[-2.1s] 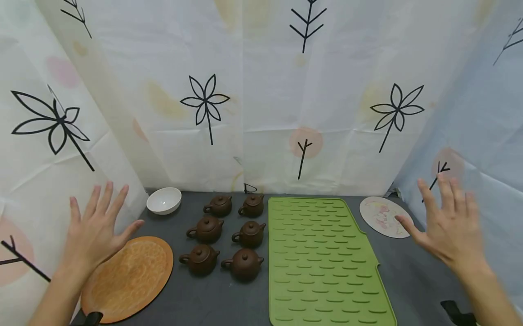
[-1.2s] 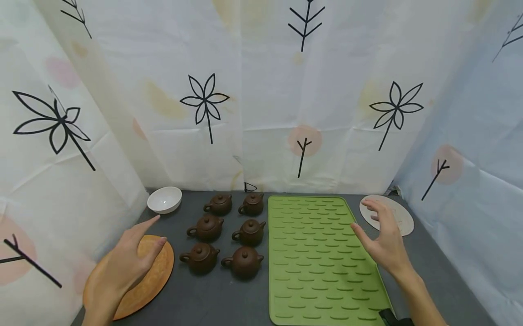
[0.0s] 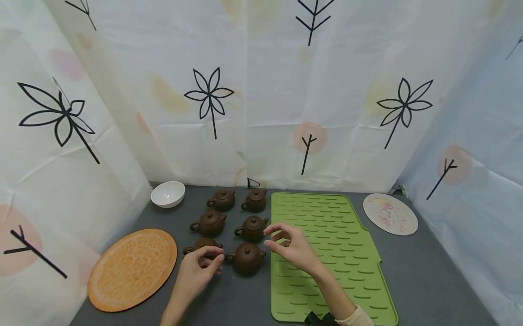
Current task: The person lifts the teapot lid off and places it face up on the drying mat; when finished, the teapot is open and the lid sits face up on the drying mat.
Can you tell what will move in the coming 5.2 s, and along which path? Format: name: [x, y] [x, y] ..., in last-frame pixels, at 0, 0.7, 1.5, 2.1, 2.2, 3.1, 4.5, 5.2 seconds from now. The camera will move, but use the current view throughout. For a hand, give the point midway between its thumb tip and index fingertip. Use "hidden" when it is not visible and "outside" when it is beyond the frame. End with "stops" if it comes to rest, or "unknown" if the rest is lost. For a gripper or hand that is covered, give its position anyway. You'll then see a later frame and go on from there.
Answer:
brown clay teapot lid: [248, 252] [246, 251] [247, 250] [263, 246] [267, 245] [296, 240] [339, 238] [355, 240]
right hand: [263, 240] [243, 252] [244, 250] [265, 246] [269, 245] [298, 238] [337, 237] [354, 240]

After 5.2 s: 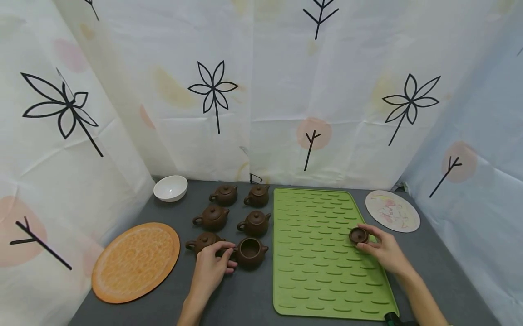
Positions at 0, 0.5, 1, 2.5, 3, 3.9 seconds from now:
left hand: [233, 250] [234, 250] [234, 250] [240, 223] stops
right hand: [357, 237] [354, 237] [354, 236] [308, 216] [279, 218] [254, 216]

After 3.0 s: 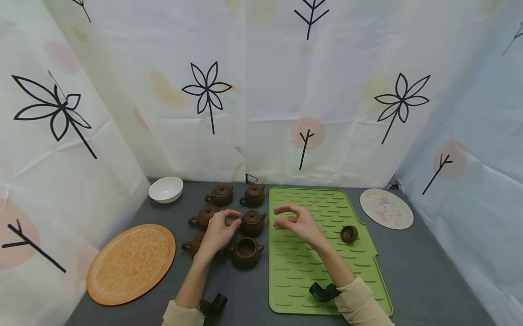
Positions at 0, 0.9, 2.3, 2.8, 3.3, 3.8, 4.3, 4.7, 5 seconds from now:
brown clay teapot lid: [253, 217] [252, 217] [279, 210] [306, 208] [321, 207] [343, 207] [348, 214] stops
right hand: [274, 217] [250, 216] [280, 206] [305, 205] [318, 206] [342, 206] [348, 213] stops

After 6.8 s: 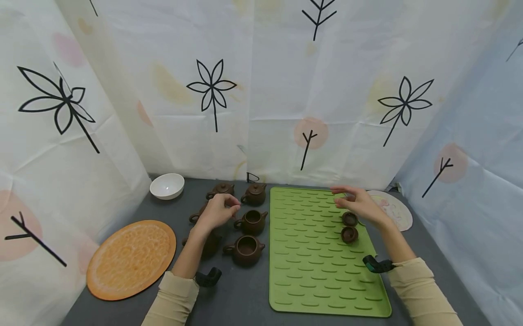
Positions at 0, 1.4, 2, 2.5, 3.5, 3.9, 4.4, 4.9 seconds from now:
brown clay teapot lid: [255, 189] [255, 189] [255, 190] [256, 188] [301, 186] [321, 190] [332, 198] [334, 209]
left hand: [238, 207] [241, 197] stops
right hand: [333, 195] [262, 186] [254, 187] [257, 184] [303, 184] [322, 185] [329, 197] [331, 208]

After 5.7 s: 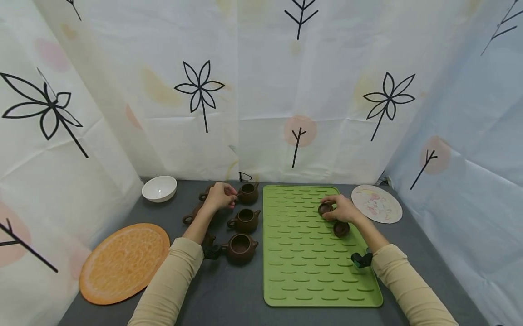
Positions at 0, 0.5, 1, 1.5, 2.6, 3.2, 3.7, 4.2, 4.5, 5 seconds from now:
left hand: [234, 197] [234, 197] [227, 194] [215, 191] [193, 193] [195, 194] stops
right hand: [321, 210] [326, 208] [328, 200] [341, 203] [305, 188] [269, 183] [245, 175] [224, 176] [215, 181] [214, 187]

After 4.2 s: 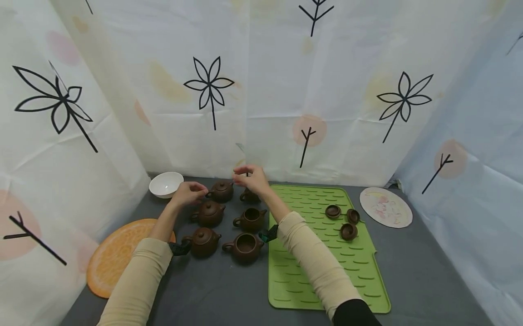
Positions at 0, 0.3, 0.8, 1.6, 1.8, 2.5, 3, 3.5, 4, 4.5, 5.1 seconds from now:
brown clay teapot lid: [222, 187] [222, 187] [221, 187] [224, 185] [225, 183] [243, 175] [282, 183] [308, 193] [326, 206] [327, 220] [329, 226]
left hand: [204, 192] [205, 192] [205, 192] [206, 192] [206, 193] [206, 192] [206, 192] [206, 193] [203, 195] [198, 205] [196, 213]
right hand: [231, 175] [223, 179] [220, 185] [220, 185] [220, 183] [243, 174] [282, 177] [303, 194] [321, 205] [327, 218] [328, 225]

